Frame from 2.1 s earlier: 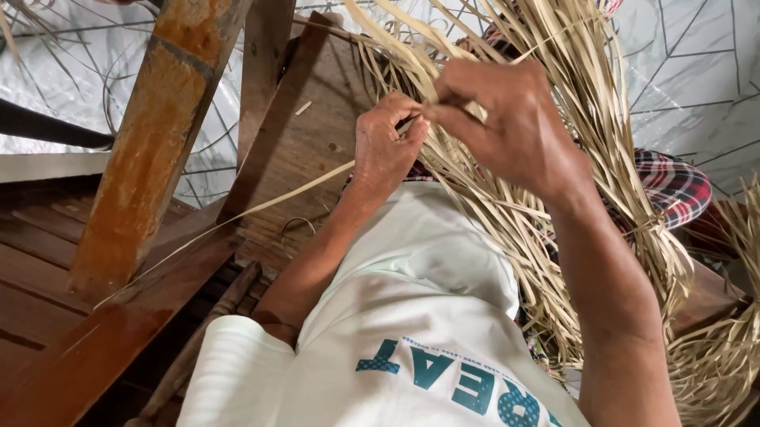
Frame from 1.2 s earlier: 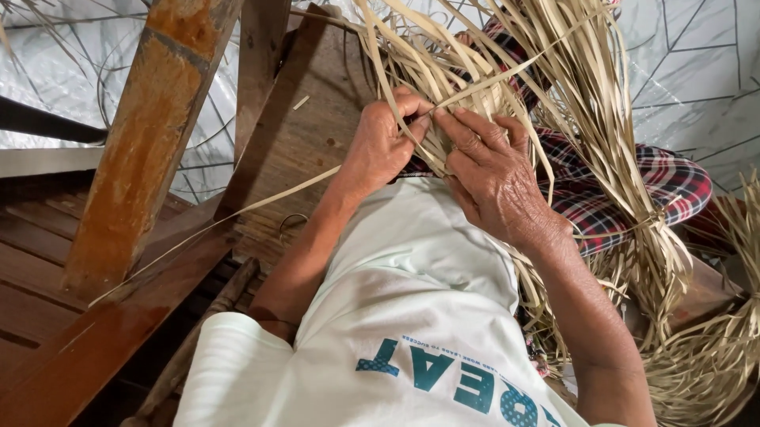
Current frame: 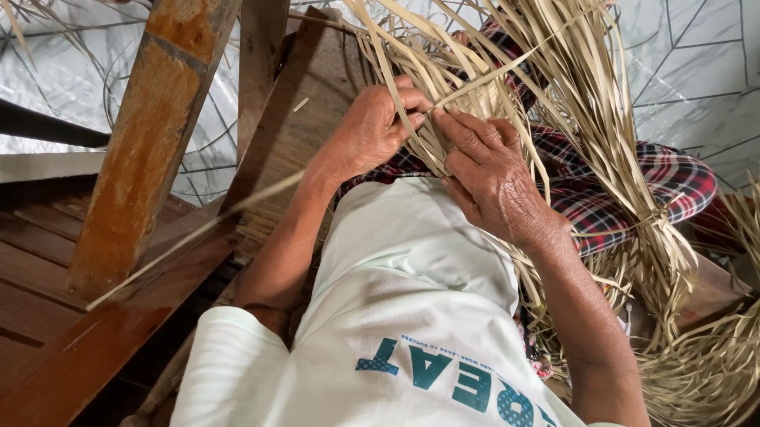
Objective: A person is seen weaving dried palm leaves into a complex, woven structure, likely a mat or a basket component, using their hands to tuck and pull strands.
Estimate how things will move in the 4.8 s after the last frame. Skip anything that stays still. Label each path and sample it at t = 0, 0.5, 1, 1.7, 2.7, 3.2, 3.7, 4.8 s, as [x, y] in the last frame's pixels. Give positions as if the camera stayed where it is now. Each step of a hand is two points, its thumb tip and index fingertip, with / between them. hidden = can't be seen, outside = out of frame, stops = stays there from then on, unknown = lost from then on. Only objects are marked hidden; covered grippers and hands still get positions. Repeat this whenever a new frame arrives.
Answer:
partly woven palm-leaf basket with loose strands: [439, 116] [442, 116] [447, 116] [448, 116] [453, 119] [454, 129] stops
left hand: [423, 123]/[427, 121] [422, 113]/[407, 101] [433, 104]/[427, 109] [431, 105]/[438, 101] [440, 131]/[437, 126] [431, 129]/[423, 137] [426, 137]/[452, 112] [435, 120]/[436, 117]
right hand: [449, 182]/[459, 176] [449, 180]/[458, 172] [441, 176]/[456, 172] [453, 138]/[457, 130] [454, 104]/[447, 94] [475, 91]/[462, 85] [451, 115]/[454, 107] [453, 89]/[464, 92]

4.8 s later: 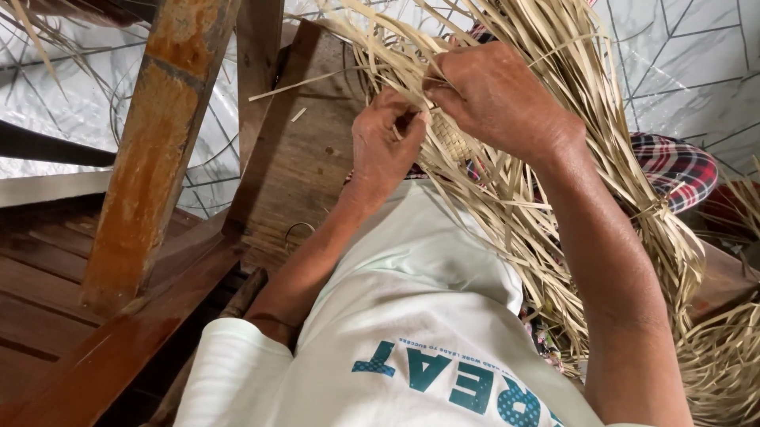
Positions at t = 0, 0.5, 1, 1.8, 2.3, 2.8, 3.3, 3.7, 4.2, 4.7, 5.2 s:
left hand: [419, 120]/[419, 117] [425, 119]/[418, 117] [420, 115]/[429, 111] [430, 106]/[420, 121] [431, 116]/[428, 117] [425, 126]/[420, 105] [428, 129]/[430, 129] [446, 123]/[435, 123] [443, 118]/[441, 101] [437, 124]/[433, 132] [438, 115]/[432, 115]
right hand: [433, 88]/[445, 91] [416, 87]/[437, 96] [455, 133]/[448, 146] [451, 129]/[456, 119] [453, 144]/[440, 145] [453, 142]/[443, 109] [444, 118]/[444, 109] [446, 106]/[448, 114] [448, 94]/[446, 74] [448, 102]/[446, 98] [437, 74]/[444, 64]

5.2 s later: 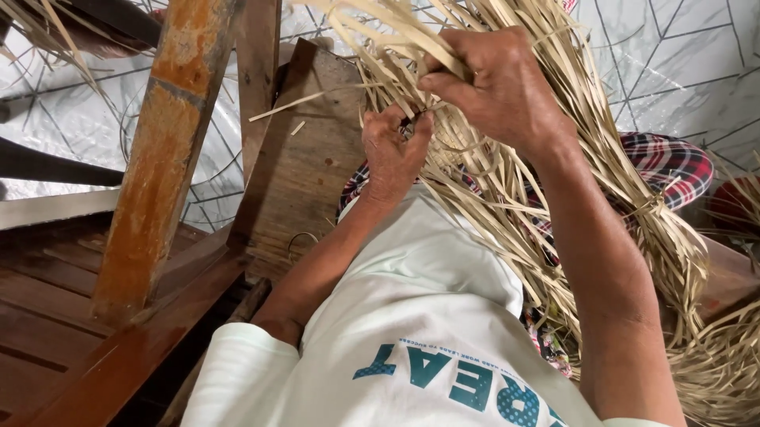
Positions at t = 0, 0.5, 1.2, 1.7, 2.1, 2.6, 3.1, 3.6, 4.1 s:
partly woven palm-leaf basket with loose strands: [442, 128] [441, 122] [442, 137] [446, 138] [441, 135] [442, 135] [447, 140] [444, 133] [458, 140]
left hand: [429, 119]/[423, 119] [419, 116]/[417, 114] [426, 129]/[415, 136] [422, 117]/[411, 127] [438, 133]/[431, 133] [427, 141]/[429, 127] [429, 147]/[428, 127] [425, 133]/[420, 126] [426, 138]/[430, 118]
right hand: [423, 79]/[429, 69] [445, 132]/[447, 119] [440, 175]/[448, 165] [476, 142]/[461, 127] [441, 134]/[442, 120] [457, 127]/[461, 109] [460, 154]/[465, 129] [460, 157]/[471, 135] [477, 126]/[479, 129]

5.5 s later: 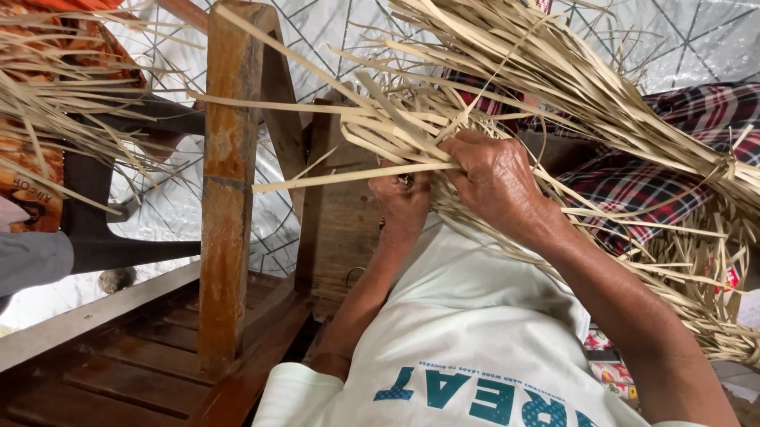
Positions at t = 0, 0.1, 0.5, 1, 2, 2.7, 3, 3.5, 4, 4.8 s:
left hand: [425, 158]/[420, 149] [424, 159]/[420, 155] [427, 156]/[425, 156] [426, 150]/[431, 159] [429, 145]/[422, 155] [420, 156]/[414, 139] [421, 147]/[422, 152] [432, 153]/[432, 163] [434, 159]/[434, 163] [437, 147]/[439, 143]
right hand: [448, 168]/[441, 161] [450, 169]/[440, 160] [442, 166]/[442, 164] [454, 158]/[455, 151] [451, 156]/[464, 178] [453, 183]/[432, 161] [442, 132]/[442, 135] [431, 126]/[446, 132] [434, 139]/[441, 129] [453, 135]/[453, 132]

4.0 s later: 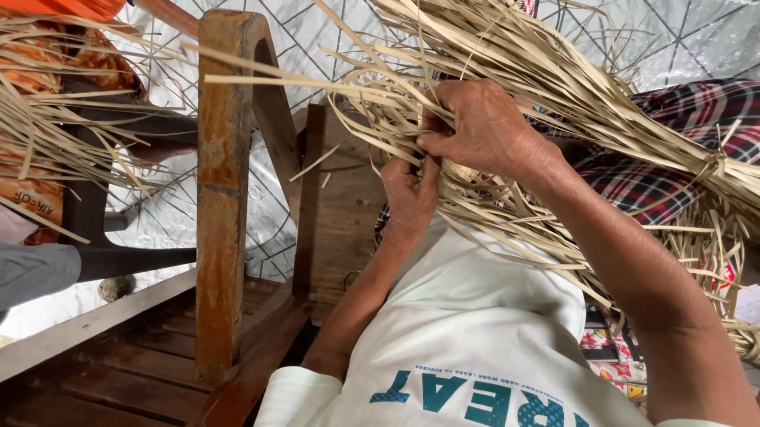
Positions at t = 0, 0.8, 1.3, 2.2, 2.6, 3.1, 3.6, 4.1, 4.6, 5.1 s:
left hand: [432, 159]/[433, 163] [435, 148]/[437, 144] [443, 150]/[437, 150] [435, 139]/[431, 145] [434, 138]/[432, 137] [430, 148]/[429, 138] [433, 151]/[431, 149] [439, 151]/[430, 164] [442, 156]/[437, 149] [434, 150]/[432, 150]
right hand: [432, 139]/[438, 129] [451, 135]/[450, 132] [427, 148]/[451, 148] [449, 183]/[443, 173] [468, 154]/[466, 135] [460, 158]/[458, 152] [435, 132]/[437, 126] [431, 122]/[434, 117] [432, 130]/[435, 122] [458, 166]/[453, 153]

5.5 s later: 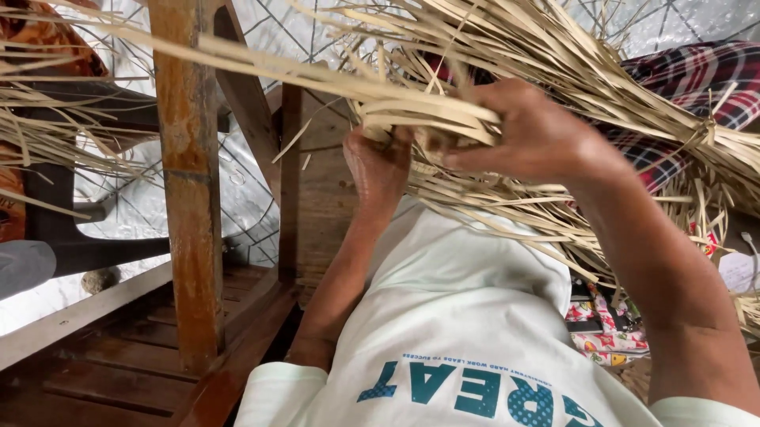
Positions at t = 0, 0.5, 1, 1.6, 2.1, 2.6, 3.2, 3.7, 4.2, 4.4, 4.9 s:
left hand: [406, 123]/[401, 141] [414, 107]/[404, 140] [414, 113]/[412, 119] [410, 140]/[369, 110] [409, 122]/[404, 120] [413, 122]/[406, 131] [412, 124]/[409, 122] [402, 130]/[404, 130] [416, 121]/[400, 111] [409, 119]/[396, 95] [410, 117]/[401, 118]
right hand: [454, 167]/[434, 133] [445, 137]/[460, 135] [427, 107]/[428, 102] [423, 162]/[417, 135] [429, 119]/[428, 100] [442, 114]/[457, 104] [427, 85]/[416, 49] [459, 132]/[467, 147] [438, 157]/[465, 154] [443, 157]/[457, 156] [610, 127]/[678, 126]

